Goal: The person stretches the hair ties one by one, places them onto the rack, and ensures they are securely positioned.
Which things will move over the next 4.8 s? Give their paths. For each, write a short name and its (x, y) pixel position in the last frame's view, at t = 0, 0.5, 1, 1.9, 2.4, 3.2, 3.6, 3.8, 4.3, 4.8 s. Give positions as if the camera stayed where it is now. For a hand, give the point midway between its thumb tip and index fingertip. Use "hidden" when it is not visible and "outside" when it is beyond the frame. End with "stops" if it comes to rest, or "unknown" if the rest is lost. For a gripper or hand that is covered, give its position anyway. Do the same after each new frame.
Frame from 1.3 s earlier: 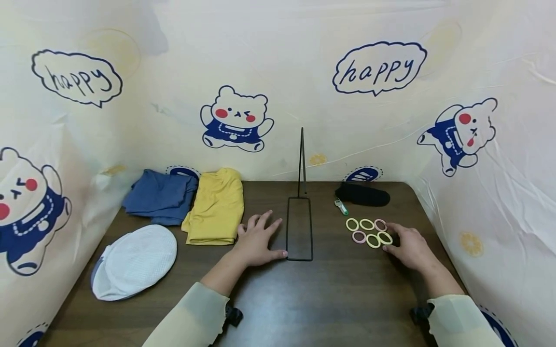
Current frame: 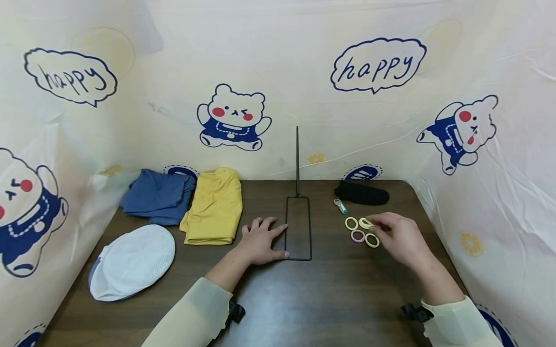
yellow hair tie: (367, 223) (346, 209) (328, 201) (300, 193) (299, 177) (300, 150) (298, 141) (299, 138) stops
right hand: (361, 224) (341, 212) (325, 206) (299, 197) (295, 182) (294, 154) (292, 143) (293, 140) (305, 148) (317, 162)

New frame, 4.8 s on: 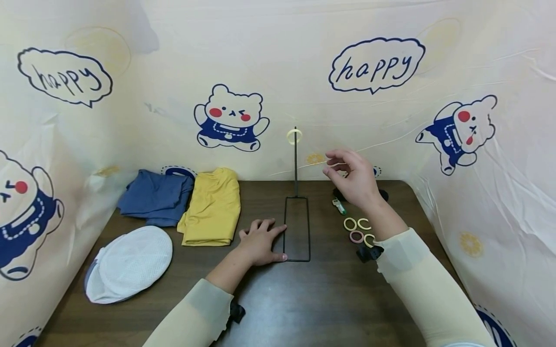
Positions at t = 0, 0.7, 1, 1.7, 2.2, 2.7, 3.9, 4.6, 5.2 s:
pink hair tie: hidden hidden hidden (378, 225) (378, 225) (378, 225) (373, 217) (354, 209) (330, 208)
right hand: (316, 163) (336, 190) (345, 197) (364, 210) (368, 219) (370, 222) (365, 216) (348, 211) (325, 211)

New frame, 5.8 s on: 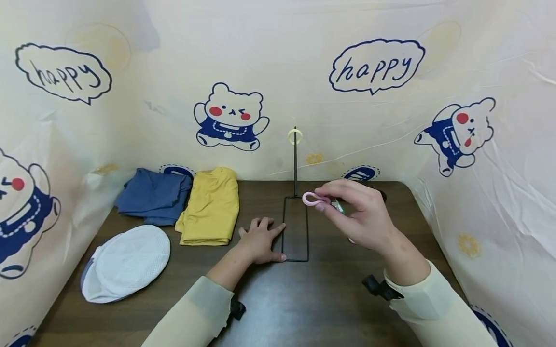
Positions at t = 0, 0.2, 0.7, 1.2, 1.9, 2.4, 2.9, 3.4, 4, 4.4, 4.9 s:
pink hair tie: (313, 199) (306, 198) (299, 193) (299, 179) (300, 158) (297, 143) (295, 139) stops
right hand: (307, 203) (300, 202) (294, 198) (292, 184) (291, 164) (290, 144) (298, 148) (309, 166) (325, 189) (338, 199) (349, 208)

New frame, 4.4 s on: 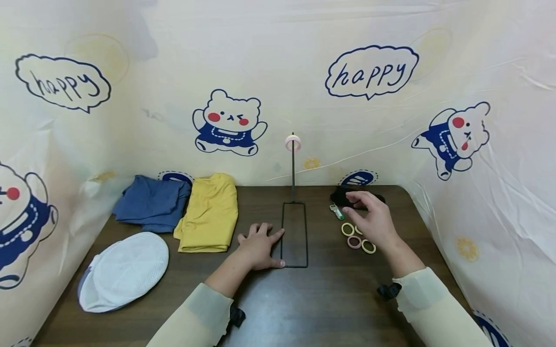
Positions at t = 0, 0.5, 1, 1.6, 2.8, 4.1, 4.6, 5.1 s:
yellow hair tie: (361, 229) (361, 229) (361, 229) (363, 228) (355, 217) (318, 206) (306, 202) (300, 196)
right hand: (337, 203) (347, 212) (357, 224) (355, 227) (348, 217) (312, 208) (302, 204) (296, 198)

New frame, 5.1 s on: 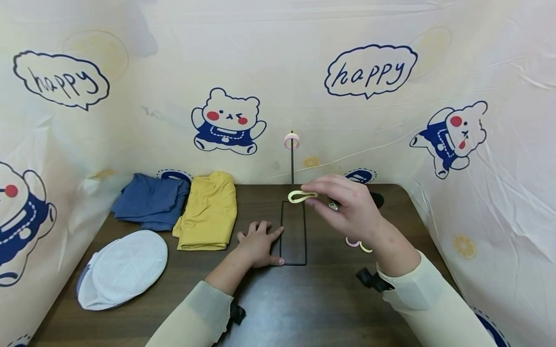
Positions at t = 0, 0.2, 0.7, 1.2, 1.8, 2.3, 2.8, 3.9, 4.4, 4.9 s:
yellow hair tie: (300, 196) (298, 193) (296, 177) (296, 160) (294, 145) stops
right hand: (295, 198) (294, 194) (290, 180) (289, 164) (287, 148) (295, 155) (306, 172) (337, 211) (346, 231) (356, 242)

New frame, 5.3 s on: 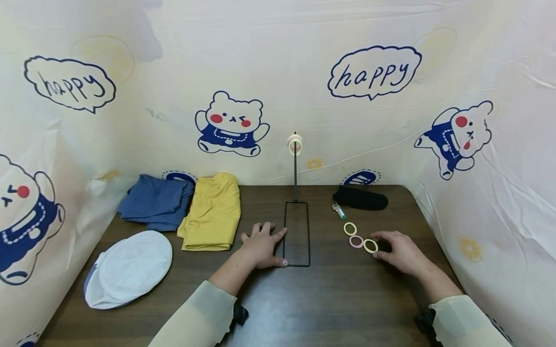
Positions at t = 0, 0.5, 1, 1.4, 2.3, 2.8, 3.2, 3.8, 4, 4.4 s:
yellow hair tie: (371, 246) (372, 237) (364, 227) (352, 220) (333, 203) (311, 203) (299, 198) (299, 173) (298, 163) (297, 154)
right hand: (364, 246) (366, 237) (358, 229) (346, 223) (329, 207) (307, 206) (294, 203) (292, 178) (291, 169) (290, 158)

